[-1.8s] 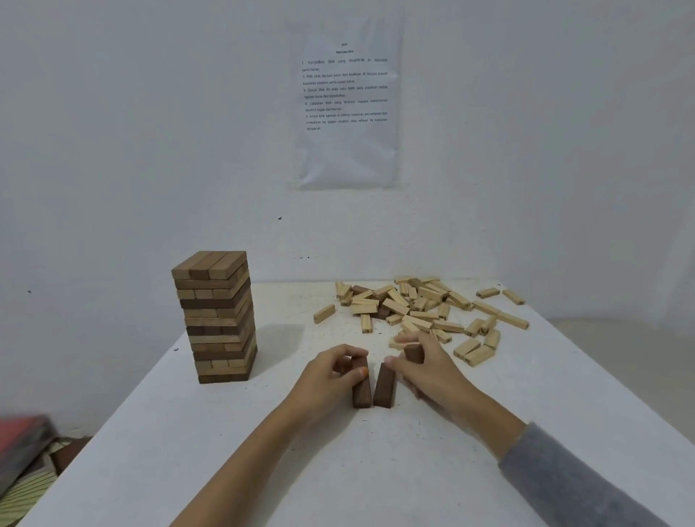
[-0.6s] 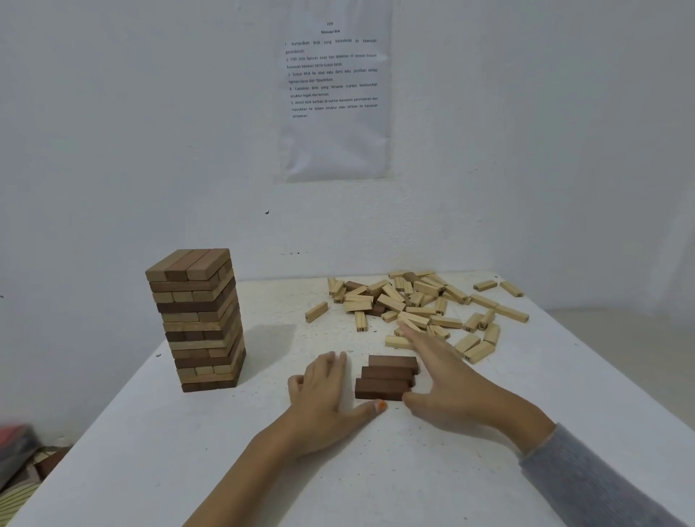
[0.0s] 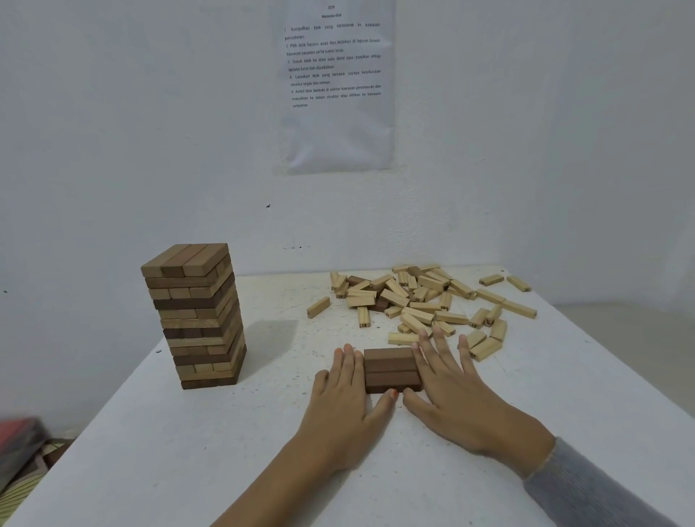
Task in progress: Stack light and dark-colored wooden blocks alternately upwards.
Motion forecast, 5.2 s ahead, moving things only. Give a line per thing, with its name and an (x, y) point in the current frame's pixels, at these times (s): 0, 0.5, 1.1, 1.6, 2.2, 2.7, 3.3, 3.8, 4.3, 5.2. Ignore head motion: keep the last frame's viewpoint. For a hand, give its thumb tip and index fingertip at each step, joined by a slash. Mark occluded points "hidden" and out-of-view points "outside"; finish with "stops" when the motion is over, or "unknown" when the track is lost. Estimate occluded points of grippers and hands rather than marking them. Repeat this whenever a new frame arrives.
dark brown wooden block: (392, 380) (392, 380) (392, 380) (392, 380) (391, 368) (396, 349) (318, 255) (195, 212) (177, 247) (176, 256)
dark brown wooden block: (391, 366) (390, 366) (390, 366) (391, 367) (389, 355) (394, 335) (317, 239) (200, 198) (182, 234) (182, 245)
dark brown wooden block: (389, 354) (388, 354) (388, 354) (389, 354) (389, 341) (392, 324) (317, 227) (207, 188) (190, 224) (189, 236)
left hand: (396, 389)/(358, 342) (396, 393)/(358, 341) (382, 387)/(384, 347) (382, 387)/(384, 361) (381, 381)/(371, 335) (382, 360)/(364, 303) (299, 263)/(272, 198) (175, 213)/(161, 133) (155, 248)/(165, 190) (156, 262)/(171, 210)
right hand: (405, 391)/(411, 334) (403, 390)/(411, 334) (397, 384)/(389, 355) (398, 387)/(391, 361) (398, 382)/(407, 328) (406, 363)/(415, 314) (327, 271)/(351, 215) (199, 224)/(246, 171) (177, 248)/(215, 202) (175, 261)/(211, 215)

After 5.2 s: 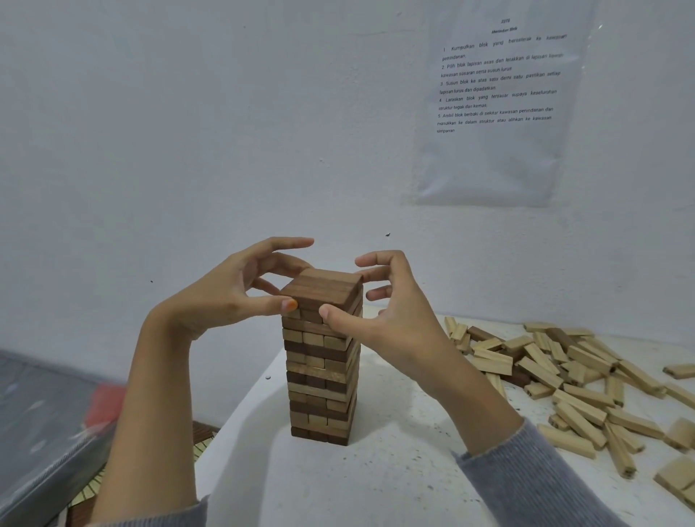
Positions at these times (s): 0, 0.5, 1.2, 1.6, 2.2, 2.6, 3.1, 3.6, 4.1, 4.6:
medium brown wooden block: (483, 335) (483, 335) (483, 335) (483, 335) (483, 335) (483, 335) (483, 335) (501, 340) (519, 345) (472, 287)
left hand: (298, 302)/(313, 243) (300, 305)/(313, 246) (271, 244)/(284, 209) (268, 253)/(293, 253) (279, 263)/(326, 273) (252, 247)/(258, 233) (503, 225)/(525, 205) (531, 340)/(542, 344) (526, 351)/(506, 348) (477, 284)/(472, 291)
right hand: (317, 305)/(357, 256) (319, 304)/(357, 252) (322, 304)/(354, 241) (385, 276)/(388, 269) (353, 253)/(373, 261) (378, 238)/(397, 229) (571, 231)/(540, 213) (579, 320)/(561, 318) (539, 351)/(539, 354) (517, 333)/(514, 338)

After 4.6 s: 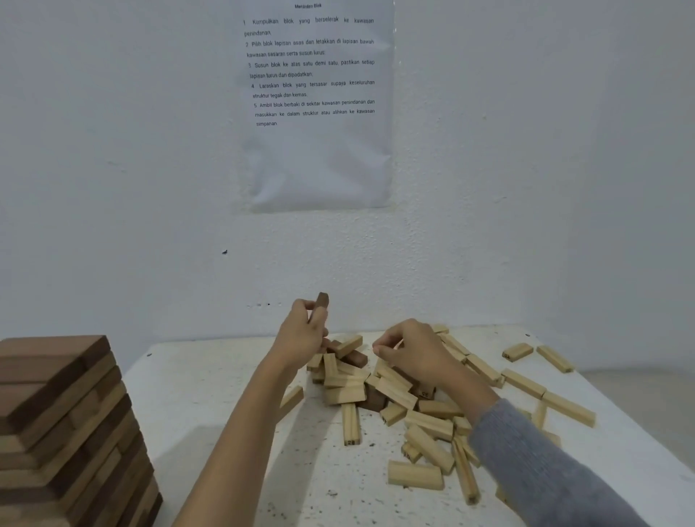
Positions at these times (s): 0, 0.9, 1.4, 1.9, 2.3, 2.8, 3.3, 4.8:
medium brown wooden block: (321, 304) (323, 313) (310, 358) (301, 434) outside outside outside outside
dark brown wooden block: (372, 399) (372, 399) (373, 394) (388, 369) outside outside outside outside
left hand: (324, 300)/(323, 308) (311, 300)/(325, 296) (317, 330)/(324, 325) (312, 396)/(323, 385) outside/(375, 505) outside outside outside/(362, 496)
right hand: (373, 346)/(372, 352) (388, 306)/(384, 305) (371, 398)/(385, 389) (401, 340)/(398, 344) (402, 508)/(388, 501) outside outside outside/(389, 502)

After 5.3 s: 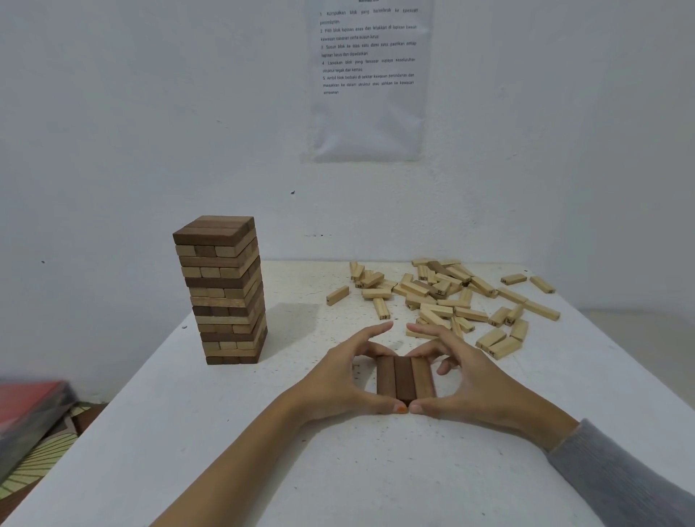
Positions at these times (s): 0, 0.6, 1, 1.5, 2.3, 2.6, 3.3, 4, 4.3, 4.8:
medium brown wooden block: (386, 379) (385, 379) (387, 379) (385, 379) (363, 352) (295, 293) (178, 201) (189, 211) (189, 214) (191, 217)
dark brown wooden block: (404, 379) (405, 380) (405, 380) (404, 380) (387, 352) (328, 294) (204, 205) (211, 213) (211, 216) (214, 220)
reddish tan wooden block: (424, 379) (423, 380) (424, 380) (423, 380) (411, 353) (356, 294) (228, 208) (231, 216) (232, 218) (235, 221)
left hand: (401, 404)/(393, 322) (402, 407)/(394, 325) (401, 405)/(394, 324) (401, 407)/(394, 326) (382, 385)/(376, 283) (323, 335)/(314, 208) (191, 224)/(205, 151) (200, 228)/(214, 173) (199, 223)/(216, 179) (200, 242)/(217, 187)
right hand: (410, 409)/(407, 324) (410, 407)/(404, 331) (409, 412)/(404, 330) (410, 410)/(403, 338) (391, 394)/(390, 307) (331, 341)/(331, 233) (194, 231)/(212, 164) (196, 227)/(220, 175) (197, 229)/(220, 179) (201, 236)/(228, 183)

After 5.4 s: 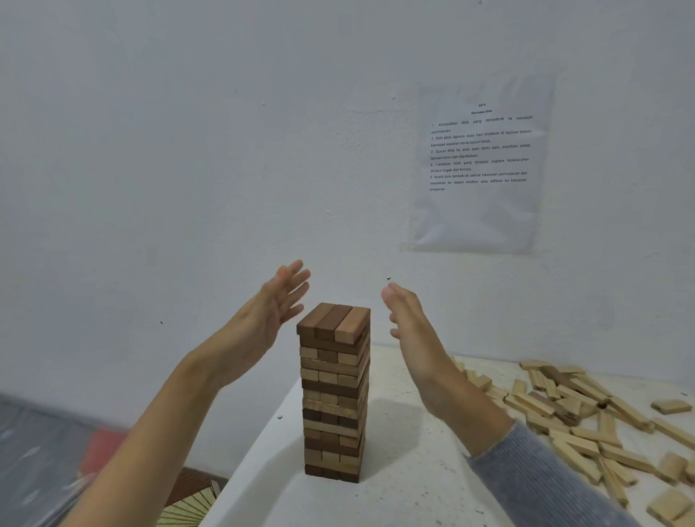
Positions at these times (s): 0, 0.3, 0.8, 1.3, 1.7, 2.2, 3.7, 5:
medium brown wooden block: hidden hidden hidden hidden hidden hidden (554, 400) (548, 320)
medium brown wooden block: hidden hidden hidden hidden hidden hidden (588, 357) (579, 329)
left hand: (294, 263)/(306, 260) (298, 287)/(322, 295) (302, 288)/(328, 298) (276, 273)/(297, 275) (324, 210)/(373, 207) (557, 278)/(580, 272) (547, 410)/(547, 398) (555, 320)/(560, 290)
right hand: (382, 288)/(382, 278) (370, 287)/(360, 306) (366, 295)/(374, 303) (396, 278)/(394, 282) (477, 252)/(435, 247) (678, 289)/(659, 272) (571, 344)/(582, 339) (552, 315)/(558, 304)

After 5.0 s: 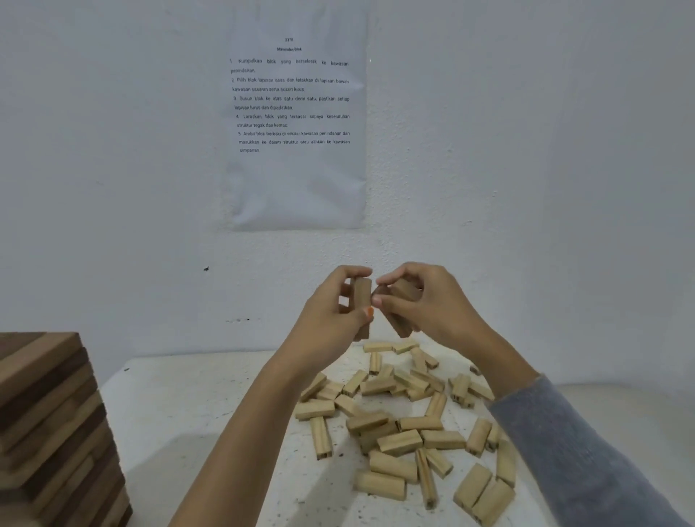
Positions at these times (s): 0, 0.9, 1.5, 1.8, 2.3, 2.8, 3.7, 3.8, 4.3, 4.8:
medium brown wooden block: (362, 306) outside outside outside outside outside outside outside outside outside
medium brown wooden block: (393, 312) outside outside outside outside outside outside outside outside outside
medium brown wooden block: (407, 291) outside outside outside outside outside outside outside outside outside
left hand: (368, 305)/(373, 269) outside outside outside outside/(345, 520) outside/(337, 507) outside/(295, 504) outside/(298, 505) outside/(295, 500) outside
right hand: (369, 299)/(376, 284) outside outside outside outside/(362, 508) outside/(347, 515) outside/(380, 492) outside/(378, 492) outside/(380, 492) outside

